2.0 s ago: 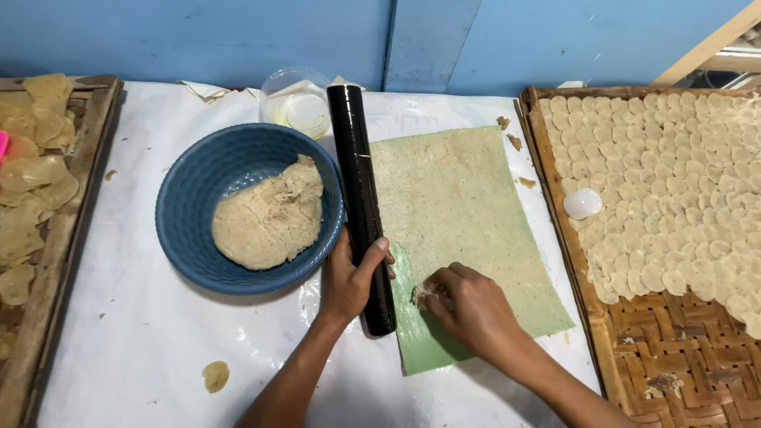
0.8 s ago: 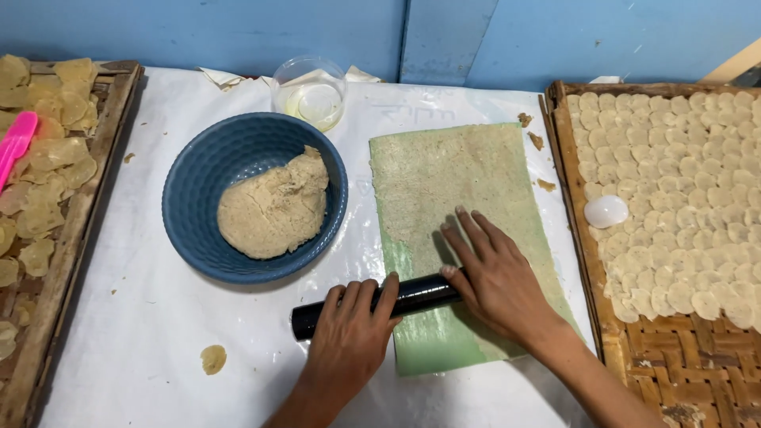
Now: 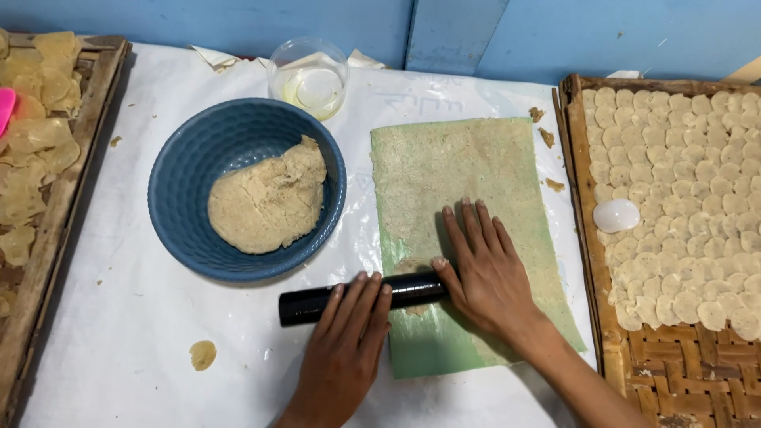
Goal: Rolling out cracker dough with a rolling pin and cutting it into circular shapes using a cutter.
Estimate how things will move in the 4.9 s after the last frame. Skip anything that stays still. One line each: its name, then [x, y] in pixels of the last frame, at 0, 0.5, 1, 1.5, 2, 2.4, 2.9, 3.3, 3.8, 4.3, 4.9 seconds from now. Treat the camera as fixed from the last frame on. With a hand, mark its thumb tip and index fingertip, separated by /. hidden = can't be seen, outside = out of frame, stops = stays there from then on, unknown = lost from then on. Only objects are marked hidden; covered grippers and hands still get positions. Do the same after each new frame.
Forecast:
black rolling pin: [395, 292] [388, 252] [395, 246] [410, 273] [395, 230] [403, 267] [408, 225] [413, 235] [433, 296] [432, 280] [434, 309]
left hand: [390, 324]/[393, 283] [396, 249]/[360, 208] [381, 267]/[369, 231] [399, 294]/[375, 250] [376, 230]/[355, 199] [386, 295]/[383, 261] [386, 246]/[382, 210] [398, 253]/[368, 205] [409, 344]/[396, 303] [394, 293]/[383, 261] [404, 317]/[378, 266]
right hand: [434, 259]/[446, 211] [429, 153]/[444, 123] [483, 170]/[464, 144] [434, 255]/[434, 209] [408, 151]/[417, 118] [432, 242]/[440, 190] [427, 167]/[447, 131] [429, 204]/[441, 156] [481, 327]/[488, 265] [444, 214]/[455, 181] [458, 296]/[473, 243]

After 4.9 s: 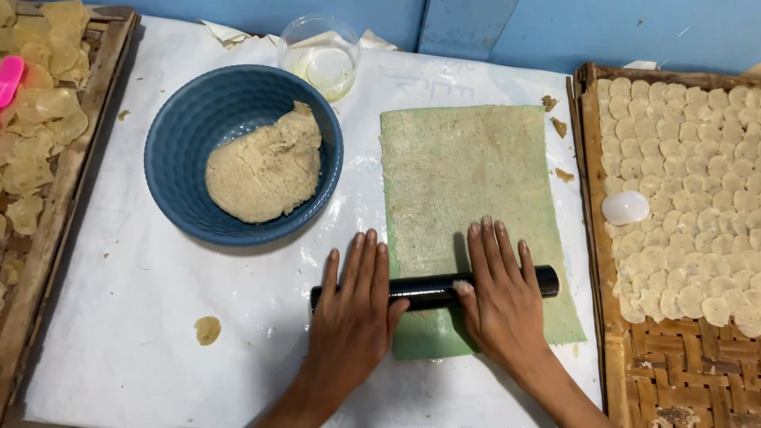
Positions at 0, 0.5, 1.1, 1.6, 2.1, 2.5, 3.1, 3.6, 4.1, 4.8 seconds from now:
black rolling pin: [435, 291] [443, 323] [436, 328] [425, 273] [434, 269] [437, 303] [446, 365] [453, 373] stops
green mat with rolled dough: [476, 225] [476, 225] [476, 225] [477, 200] stops
thin dough scrap: hidden hidden hidden hidden hidden hidden [411, 365] [416, 386] stops
left hand: [405, 299]/[381, 247] [391, 375]/[400, 330] [390, 354]/[393, 314] [383, 291]/[383, 256] [406, 264]/[382, 222] [409, 348]/[387, 290] [396, 390]/[368, 339] [397, 392]/[379, 359] stops
right hand: [460, 279]/[476, 227] [460, 372]/[484, 315] [458, 355]/[480, 306] [423, 336]/[457, 234] [448, 239]/[459, 198] [458, 319]/[472, 266] [499, 414]/[497, 370] [424, 402]/[420, 360] [435, 336]/[420, 317] [439, 292]/[431, 276]

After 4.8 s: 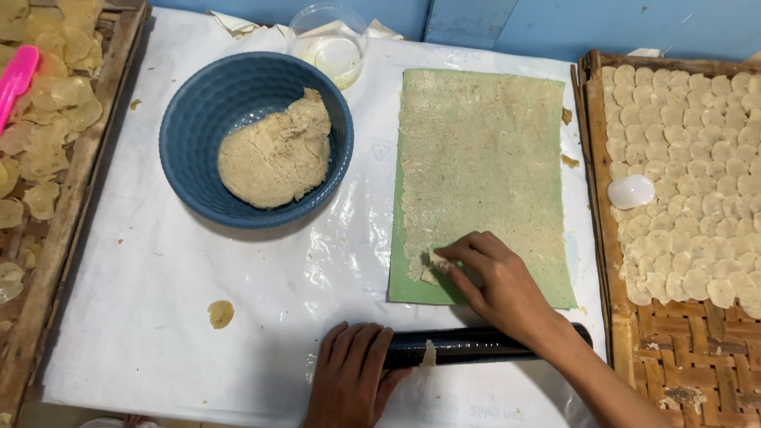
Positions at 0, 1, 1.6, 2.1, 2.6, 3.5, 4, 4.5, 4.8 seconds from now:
thin dough scrap: [429, 354] [429, 354] [429, 354] [431, 349] [431, 349] [435, 258] [435, 255] stops
right hand: [449, 270]/[440, 255] [442, 254]/[448, 249] [459, 272]/[443, 236] [443, 351]/[438, 345] [444, 305]/[431, 298] [443, 271]/[440, 260] [453, 266]/[445, 256] [451, 261]/[458, 252] [463, 267]/[451, 240]

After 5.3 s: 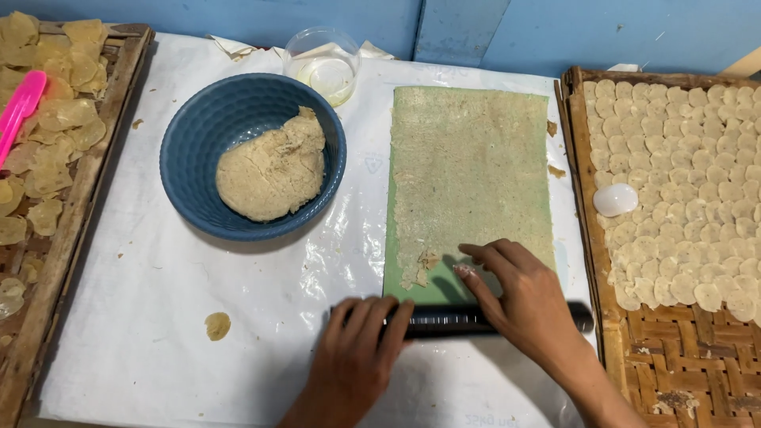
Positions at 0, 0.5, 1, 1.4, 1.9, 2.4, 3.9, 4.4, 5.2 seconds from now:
black rolling pin: [463, 320] [448, 241] [441, 263] [451, 294] [451, 258] [452, 290] [450, 281] [450, 229] [442, 303]
left hand: [410, 339]/[408, 301] [408, 253]/[392, 210] [407, 308]/[391, 254] [391, 307]/[391, 270] [414, 242]/[391, 200] [408, 314]/[387, 261] [402, 292]/[385, 250] [400, 183]/[381, 156] [397, 359]/[382, 313]
right hand: [464, 274]/[465, 249] [449, 202]/[455, 181] [449, 269]/[462, 221] [473, 330]/[478, 280] [465, 213]/[471, 185] [460, 299]/[476, 250] [450, 285]/[457, 237] [450, 186]/[455, 156] [442, 378]/[458, 318]

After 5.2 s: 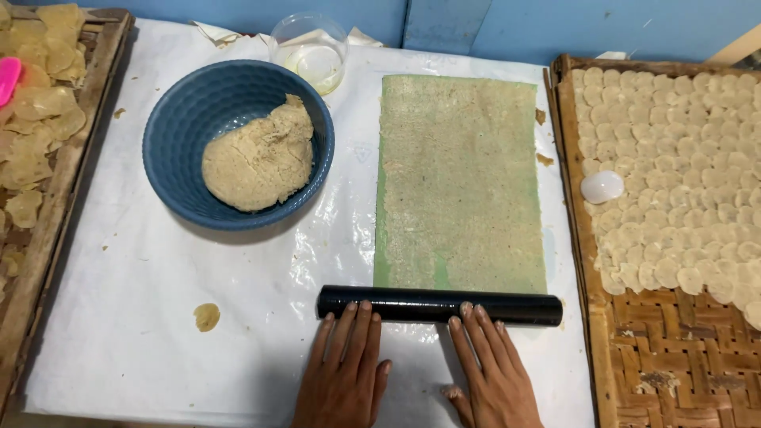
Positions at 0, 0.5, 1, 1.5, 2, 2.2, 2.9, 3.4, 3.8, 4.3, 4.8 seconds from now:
black rolling pin: [439, 307] [440, 350] [420, 352] [420, 337] [418, 337] [416, 340] [420, 341] [423, 337] [428, 340] [436, 350] [439, 350]
blue bowl of dough: [239, 145] [239, 145] [239, 145] [275, 159] [295, 181] [295, 185] [293, 187] stops
small pinch of dough: hidden hidden hidden hidden hidden hidden hidden hidden [342, 177] [453, 253] [442, 258]
left hand: [392, 365]/[377, 317] [381, 367]/[360, 335] [371, 367]/[351, 337] [367, 352]/[343, 329] [355, 337]/[346, 329] [362, 341]/[349, 333] [366, 348]/[348, 334] [352, 344]/[352, 335] [359, 346]/[347, 334] [371, 370]/[347, 342] [373, 371]/[351, 344]
right hand: [438, 384]/[455, 322] [459, 371]/[463, 339] [348, 243]/[348, 218] [310, 188]/[316, 170] [338, 157]/[343, 166] [336, 162]/[337, 159] [341, 148]/[335, 138] [347, 183]/[351, 186] [349, 193]/[348, 178] [465, 263]/[455, 253] [457, 260]/[455, 255]

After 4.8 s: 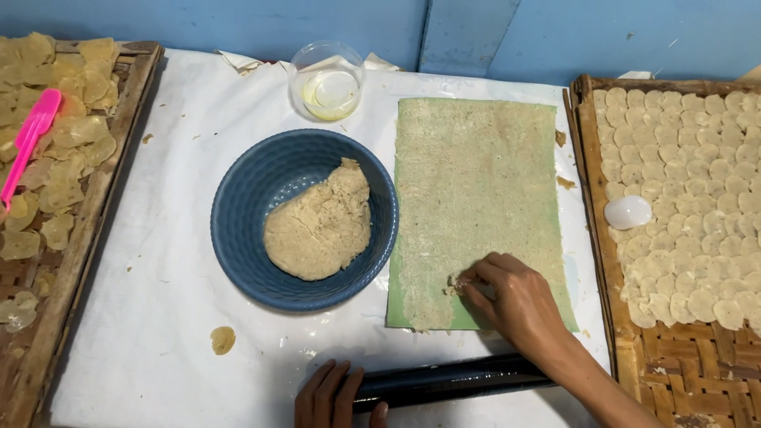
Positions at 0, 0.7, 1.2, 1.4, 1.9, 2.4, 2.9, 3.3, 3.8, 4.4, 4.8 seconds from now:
black rolling pin: [452, 380] [450, 387] [417, 360] [391, 324] [408, 307] [465, 275] [463, 286] [462, 290] [469, 287] [466, 300] [464, 321]
blue bowl of dough: [304, 220] [304, 220] [304, 220] [304, 220] [295, 215] [284, 214] stops
left hand: [384, 402]/[361, 373] [428, 401]/[417, 362] [387, 395]/[370, 353] [358, 372]/[346, 343] [393, 343]/[373, 310] [443, 286]/[435, 250] [445, 309]/[434, 254] [430, 296]/[426, 261] [433, 293]/[420, 243] [432, 290]/[412, 244] [429, 348]/[417, 296]
right hand: [469, 287]/[467, 282] [468, 293]/[466, 277] [489, 282]/[476, 273] [511, 253]/[499, 236] [542, 248]/[540, 232] [493, 239]/[499, 210] [491, 272]/[503, 226] [498, 278]/[508, 236] [501, 277]/[522, 229] [498, 278]/[522, 230] [499, 334]/[520, 283]

